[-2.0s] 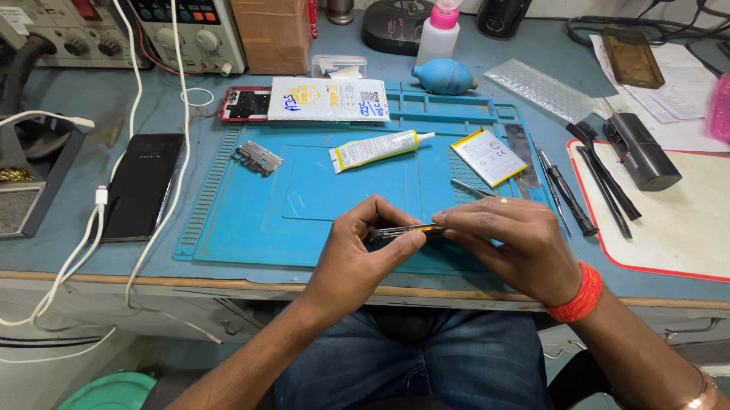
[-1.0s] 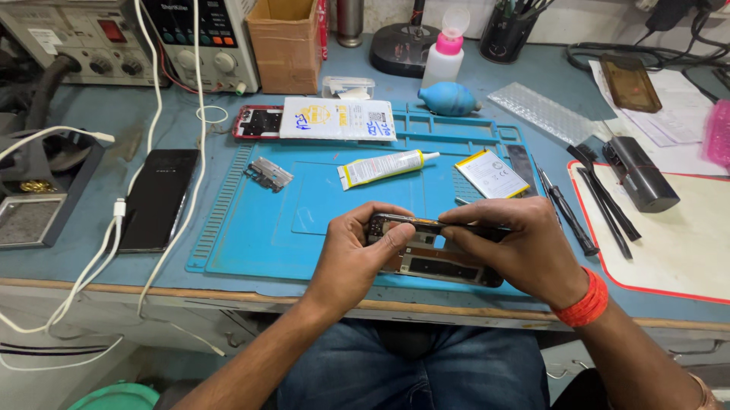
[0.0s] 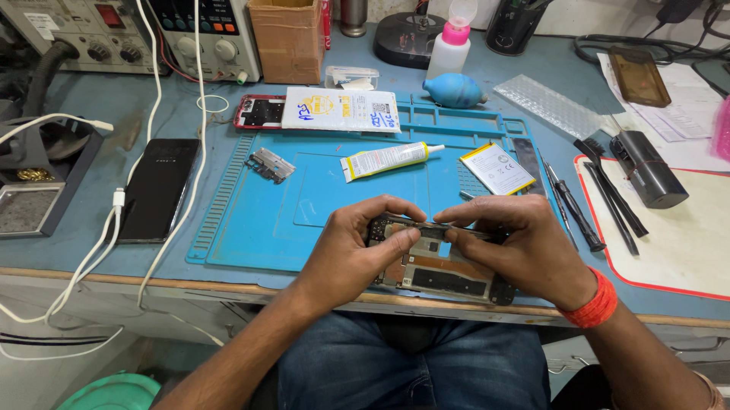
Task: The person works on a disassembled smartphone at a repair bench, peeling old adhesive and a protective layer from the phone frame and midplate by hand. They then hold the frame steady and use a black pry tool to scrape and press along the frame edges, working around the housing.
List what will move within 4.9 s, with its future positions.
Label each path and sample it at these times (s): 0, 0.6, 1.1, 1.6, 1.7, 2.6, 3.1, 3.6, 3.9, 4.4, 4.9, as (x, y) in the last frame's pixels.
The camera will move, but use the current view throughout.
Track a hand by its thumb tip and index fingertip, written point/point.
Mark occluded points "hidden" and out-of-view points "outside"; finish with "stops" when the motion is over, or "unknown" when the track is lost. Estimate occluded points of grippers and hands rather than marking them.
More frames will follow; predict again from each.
disassembled smartphone frame: (439, 261) (438, 265) (438, 260) (433, 240) (434, 240) (437, 244) (437, 244) (438, 249) (438, 252) (446, 262) (445, 267)
left hand: (416, 237)/(421, 221) (414, 240)/(419, 231) (414, 240)/(419, 229) (411, 235)/(405, 171) (411, 234)/(405, 171) (418, 241)/(412, 188) (418, 243)/(414, 191) (420, 237)/(421, 197) (415, 225)/(422, 201) (426, 237)/(434, 210) (433, 238)/(441, 209)
right hand: (452, 239)/(441, 220) (453, 246)/(434, 229) (456, 253)/(436, 229) (458, 222)/(449, 198) (457, 222)/(448, 198) (453, 220)/(452, 207) (456, 226)/(454, 205) (455, 225)/(454, 212) (451, 229)/(453, 216) (460, 238)/(446, 230) (456, 238)/(451, 238)

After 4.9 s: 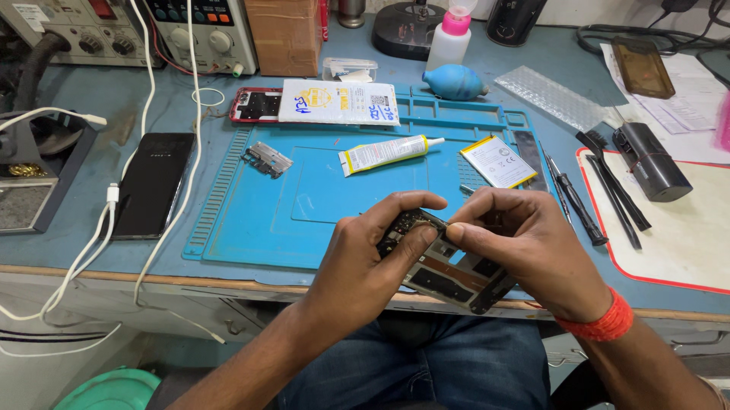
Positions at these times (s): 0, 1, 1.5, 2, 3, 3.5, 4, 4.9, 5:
left hand: (433, 232)/(441, 203) (430, 227)/(433, 208) (412, 211)/(417, 192) (415, 213)/(420, 199) (415, 229)/(426, 192) (413, 220)/(426, 201) (421, 222)/(431, 198) (424, 235)/(434, 192) (427, 238)/(434, 197)
right hand: (456, 233)/(451, 233) (466, 237)/(444, 232) (486, 240)/(465, 233) (464, 243)/(453, 241) (476, 237)/(470, 233) (474, 236)/(464, 231) (451, 235)/(445, 236) (453, 230)/(463, 236) (453, 231)/(462, 237)

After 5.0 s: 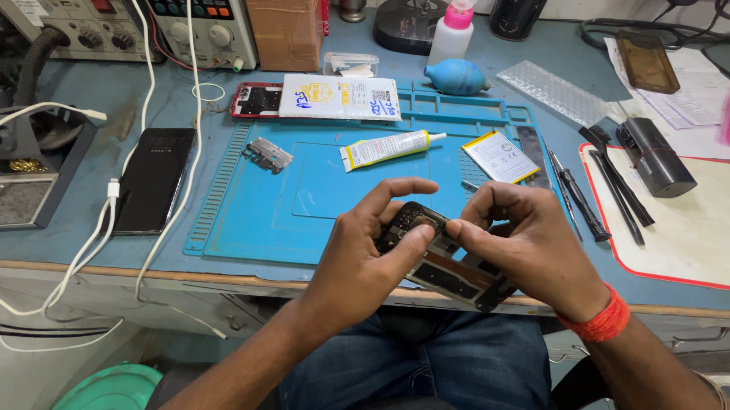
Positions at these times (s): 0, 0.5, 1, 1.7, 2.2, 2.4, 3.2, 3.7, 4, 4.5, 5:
disassembled smartphone frame: (447, 257) (445, 258) (445, 261) (441, 242) (445, 212) (447, 211) (447, 215) (445, 217) stops
left hand: (428, 234)/(436, 193) (430, 233)/(440, 205) (425, 232)/(436, 211) (419, 207)/(427, 198) (422, 177)/(429, 155) (421, 169)/(429, 161) (422, 178)/(435, 159) (418, 178)/(434, 165) (418, 181)/(435, 164) stops
right hand: (454, 228)/(464, 233) (452, 229)/(463, 237) (450, 230)/(462, 238) (441, 212)/(457, 218) (453, 180)/(464, 184) (454, 181)/(466, 184) (459, 190)/(473, 195) (455, 190)/(470, 195) (457, 191)/(471, 196) (456, 193)/(469, 197) (455, 199)/(469, 200)

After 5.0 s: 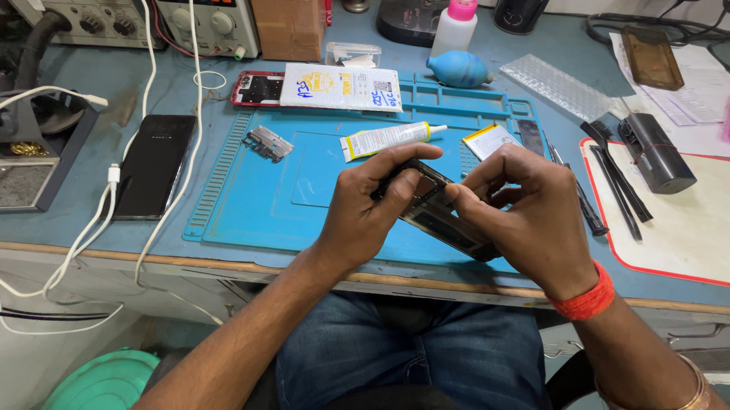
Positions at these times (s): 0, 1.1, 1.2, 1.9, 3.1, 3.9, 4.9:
disassembled smartphone frame: (443, 212) (439, 217) (440, 217) (440, 215) (444, 213) (444, 212) (450, 197)
right hand: (454, 191)/(468, 192) (445, 196)/(463, 196) (445, 196)/(463, 196) (452, 191)/(466, 192) (455, 188)/(469, 191) (456, 186)/(469, 190) (479, 173)/(462, 174)

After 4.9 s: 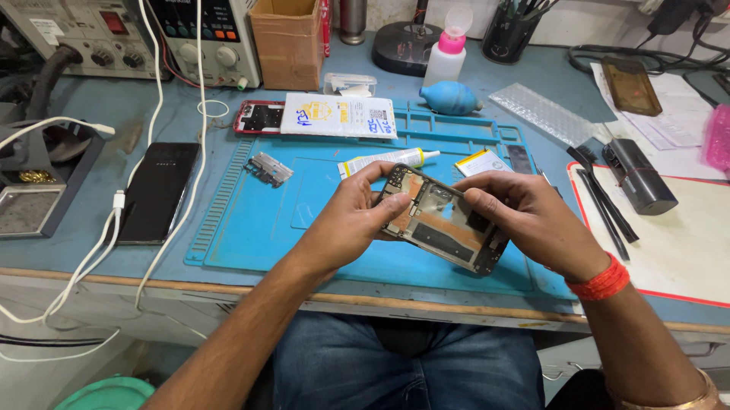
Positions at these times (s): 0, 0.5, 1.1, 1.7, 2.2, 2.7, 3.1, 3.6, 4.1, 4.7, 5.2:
disassembled smartphone frame: (445, 219) (436, 197) (436, 188) (436, 189) (438, 183) (434, 177) (437, 179) (433, 194) (441, 196) (464, 263) (465, 268)
left hand: (408, 194)/(418, 173) (391, 176)/(396, 159) (387, 173)/(388, 160) (387, 173)/(391, 160) (388, 180)/(391, 154) (370, 183)/(369, 175) (371, 183)/(370, 181) (379, 194)/(379, 196) (385, 199)/(382, 197) (427, 243)/(420, 247) (417, 241)/(411, 243)
right hand: (472, 196)/(456, 196) (490, 184)/(470, 167) (501, 183)/(482, 161) (500, 181)/(478, 161) (498, 191)/(482, 170) (495, 188)/(509, 186) (499, 193)/(519, 191) (474, 213)/(457, 185) (482, 209)/(485, 195) (451, 217)/(458, 215) (440, 237)/(452, 237)

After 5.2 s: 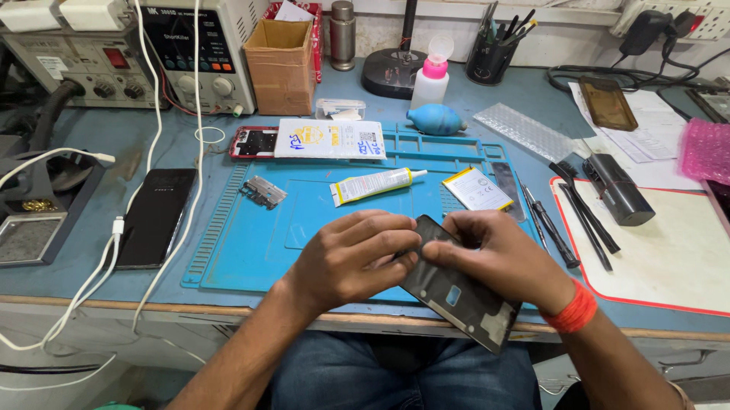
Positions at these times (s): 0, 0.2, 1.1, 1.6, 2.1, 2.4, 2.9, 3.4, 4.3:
disassembled smartphone frame: (456, 282) (443, 270) (422, 199) (418, 205) (412, 238) (422, 261) (432, 277) (415, 252) (412, 232)
left hand: (408, 258)/(402, 260) (395, 252)/(395, 250) (375, 193)/(372, 172) (360, 174)/(371, 166) (381, 193)/(383, 194) (401, 217)/(403, 209) (421, 236)/(425, 222) (395, 214)/(394, 203) (372, 187)/(383, 182)
right hand: (432, 253)/(444, 252) (434, 293)/(427, 245) (466, 221)/(455, 211) (469, 220)/(455, 213) (465, 221)/(444, 201) (452, 234)/(437, 236) (439, 244)/(435, 253) (437, 285)/(422, 202) (465, 230)/(452, 224)

